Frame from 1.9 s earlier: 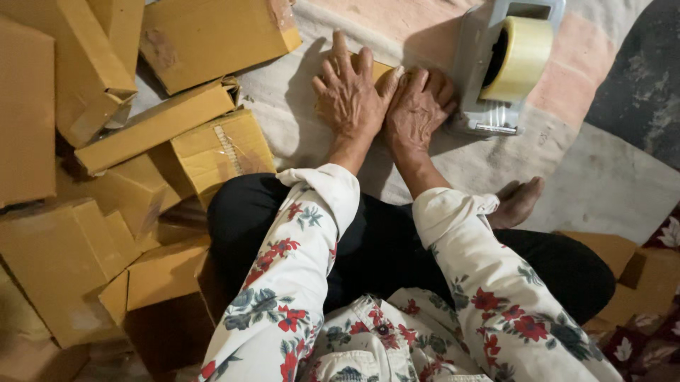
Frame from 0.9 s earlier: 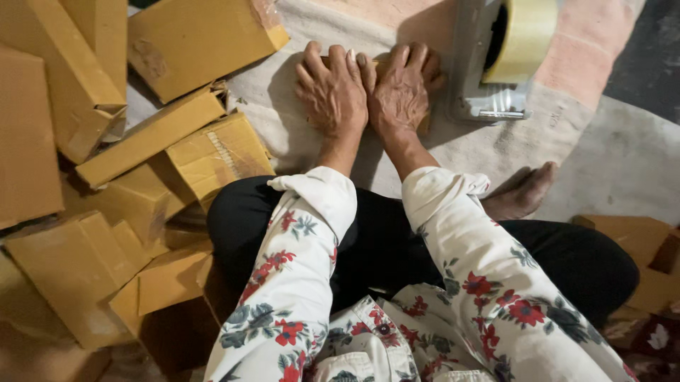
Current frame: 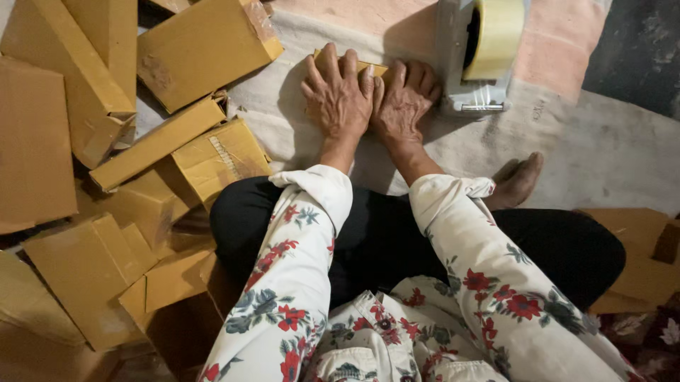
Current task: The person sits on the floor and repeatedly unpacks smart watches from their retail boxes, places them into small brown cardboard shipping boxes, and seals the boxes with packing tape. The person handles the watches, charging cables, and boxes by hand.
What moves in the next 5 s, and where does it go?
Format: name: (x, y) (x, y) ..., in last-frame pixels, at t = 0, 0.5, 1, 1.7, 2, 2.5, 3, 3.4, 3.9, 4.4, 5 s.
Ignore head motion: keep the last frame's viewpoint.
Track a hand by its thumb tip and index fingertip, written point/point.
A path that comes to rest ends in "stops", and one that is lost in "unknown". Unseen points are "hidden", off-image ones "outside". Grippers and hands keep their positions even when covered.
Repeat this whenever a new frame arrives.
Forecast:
small brown cardboard shipping box: (374, 87) (374, 97) (374, 101) (375, 101) (378, 54) (361, 51) (361, 51) (363, 52) (369, 59) (397, 95) (430, 208)
left hand: (372, 73)/(352, 53) (373, 76)/(346, 42) (389, 132)/(343, 86) (348, 117)/(348, 67) (353, 54)/(322, 0) (343, 32)/(337, 18) (364, 52)/(326, 14) (328, 84)/(318, 24) (326, 61)/(288, 46) (343, 78)/(315, 46) (411, 151)/(419, 121)
right hand: (376, 84)/(398, 66) (389, 74)/(398, 67) (376, 135)/(401, 97) (396, 129)/(406, 85) (394, 65)/(414, 9) (348, 36)/(353, 22) (371, 65)/(410, 16) (385, 94)/(409, 39) (410, 64)/(436, 43) (463, 49)/(467, 41) (403, 162)/(409, 146)

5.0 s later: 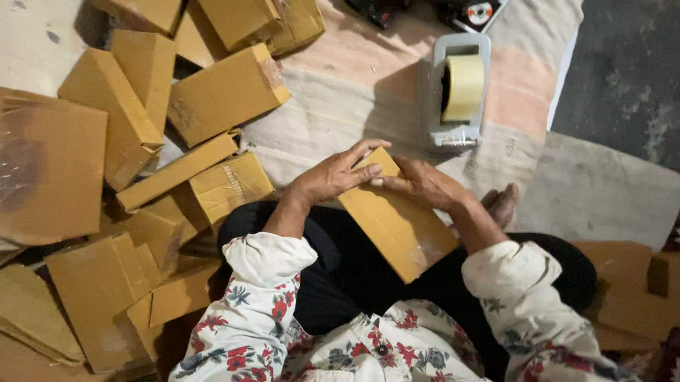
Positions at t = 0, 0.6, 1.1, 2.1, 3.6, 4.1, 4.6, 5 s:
small brown cardboard shipping box: (396, 215) (377, 180) (387, 163) (631, 226) (577, 233) stops
left hand: (381, 170)/(387, 147) (354, 130)/(353, 125) (366, 130)/(356, 115) (321, 111)/(321, 106) (307, 74)/(287, 53) (302, 54)/(297, 40) (315, 58)/(312, 46) (318, 57)/(315, 47)
right hand: (376, 182)/(384, 171) (394, 167)/(414, 156) (418, 150)/(431, 125) (561, 240)/(557, 235) (435, 125)/(424, 127) unknown

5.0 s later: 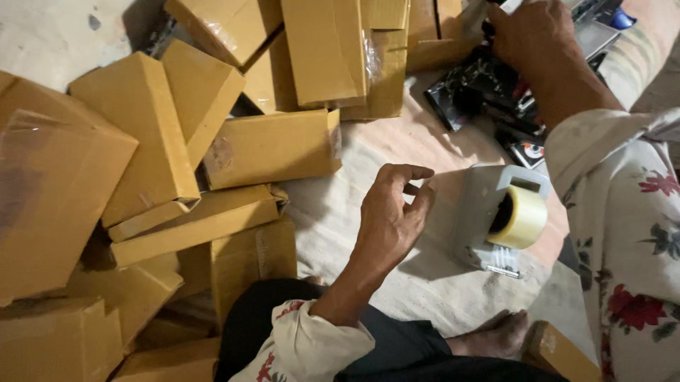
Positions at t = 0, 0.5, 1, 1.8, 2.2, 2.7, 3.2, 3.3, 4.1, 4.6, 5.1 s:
white watch box tray with smart watch, orange strap and cable: (537, 16) (518, 84) (388, 192) (400, 218) (423, 215) (427, 224) (416, 231) (417, 230) (412, 227) (490, 223) (501, 215)
black watch box lid: (534, 16) (504, 78) (384, 189) (397, 217) (420, 213) (423, 221) (411, 229) (412, 228) (393, 212) (389, 218) (361, 197)
left hand: (431, 190)/(426, 175) (415, 181)/(414, 179) (397, 210)/(375, 192) (383, 202)/(369, 207) (409, 203)/(404, 210) (437, 235)/(419, 237) (429, 236)/(411, 242) (431, 237)/(413, 240) (391, 210)/(375, 209) (409, 202)/(426, 198) (379, 218)/(361, 178)
right hand: (492, 40)/(498, 13) (492, 153)/(493, 116) (419, 289)/(443, 259) (416, 252)/(409, 242) (437, 249)/(420, 238) (415, 259)/(412, 238) (412, 254)/(402, 241) (415, 256)/(403, 246) (435, 247)/(426, 243) (475, 266)/(472, 248) (484, 262)/(491, 246)

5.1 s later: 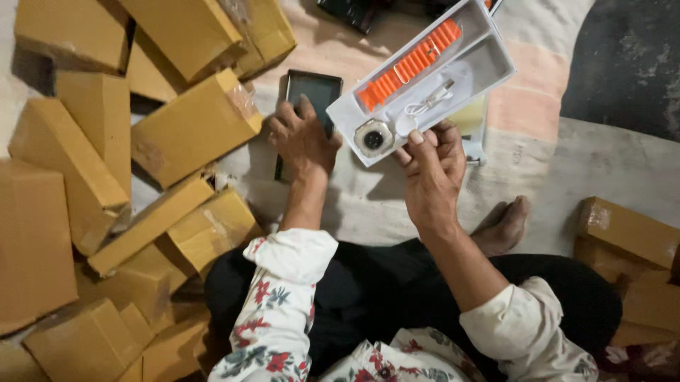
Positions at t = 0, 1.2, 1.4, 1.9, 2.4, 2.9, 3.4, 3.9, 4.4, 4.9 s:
white watch box tray with smart watch, orange strap and cable: (421, 81) (391, 82) (327, 65) (376, 88) (409, 125) (429, 153) (404, 121) (415, 165) (394, 136) (392, 148)
black watch box lid: (310, 125) (354, 188) (363, 192) (308, 139) stops
left hand: (338, 139)/(302, 106) (283, 94)/(327, 89) (231, 101)/(270, 81) (262, 101)/(278, 118) (323, 113)/(353, 141) (368, 139)/(380, 163) (321, 112)/(345, 84) (388, 162)/(397, 124) (332, 114)/(346, 85) (327, 114)/(353, 123)
right hand: (418, 138)/(427, 118) (407, 157)/(454, 129) (376, 182)/(388, 159) (326, 227)/(325, 203) (329, 228)/(352, 156) (347, 203)/(372, 118) (441, 134)/(436, 159) (452, 119)/(461, 109) (466, 116)/(465, 115) (480, 112)/(457, 136)

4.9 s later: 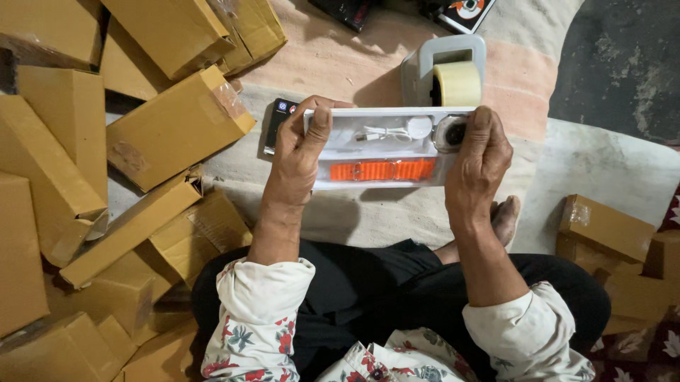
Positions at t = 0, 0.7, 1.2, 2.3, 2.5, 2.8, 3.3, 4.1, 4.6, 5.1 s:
white watch box tray with smart watch, orange strap and cable: (391, 146) (392, 143) (423, 155) (410, 114) (430, 101) (455, 97) (434, 119) (390, 149) (391, 145) (376, 154)
black watch box lid: (287, 129) (287, 129) (287, 129) (287, 129) (287, 129) (326, 140) (334, 173) (323, 174) stops
left hand: (325, 111)/(351, 120) (318, 104)/(344, 124) (348, 121)/(373, 134) (308, 105)/(350, 112) (334, 127)/(354, 105) (342, 168)/(338, 100) (359, 172)/(347, 131) (375, 156)/(366, 141) (377, 163)/(366, 140) (382, 165)/(370, 140)
right hand: (482, 111)/(457, 134) (421, 130)/(476, 91) (341, 187)/(379, 118) (429, 140)/(452, 115) (452, 127)/(457, 113) (480, 124)/(480, 115) (453, 155)/(453, 139) (414, 169)/(413, 154) (415, 170)/(415, 157) (402, 177)/(398, 162)

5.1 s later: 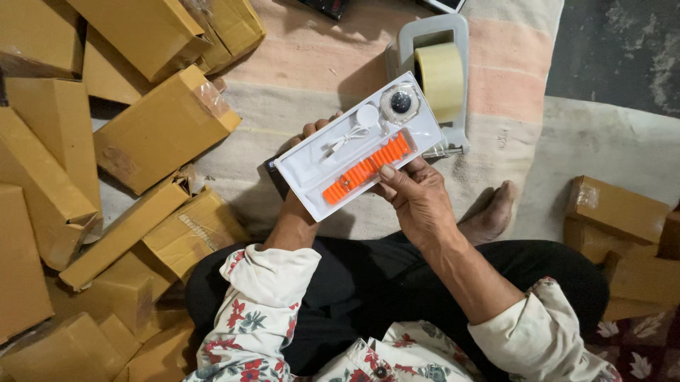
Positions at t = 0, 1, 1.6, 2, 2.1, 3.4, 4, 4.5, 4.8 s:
white watch box tray with smart watch, orange strap and cable: (358, 146) (357, 146) (392, 116) (390, 114) (388, 119) (382, 146) (384, 154) (391, 148) (400, 118)
black watch box lid: (297, 170) (296, 169) (316, 172) (295, 170) stops
left hand: (368, 157)/(353, 132) (371, 161)/(354, 133) (310, 108)/(321, 108) (370, 131)/(324, 96) (370, 132)/(326, 96) (388, 146)/(320, 108) (393, 136)/(328, 132) (355, 119)/(322, 108) (295, 105)/(312, 111)
right hand: (386, 169)/(383, 153) (384, 169)/(382, 155) (414, 147)/(414, 140) (411, 144)/(414, 131) (420, 142)/(418, 128) (409, 135)/(454, 113) (432, 126)/(451, 137) (478, 119)/(460, 129) (443, 141)/(451, 119)

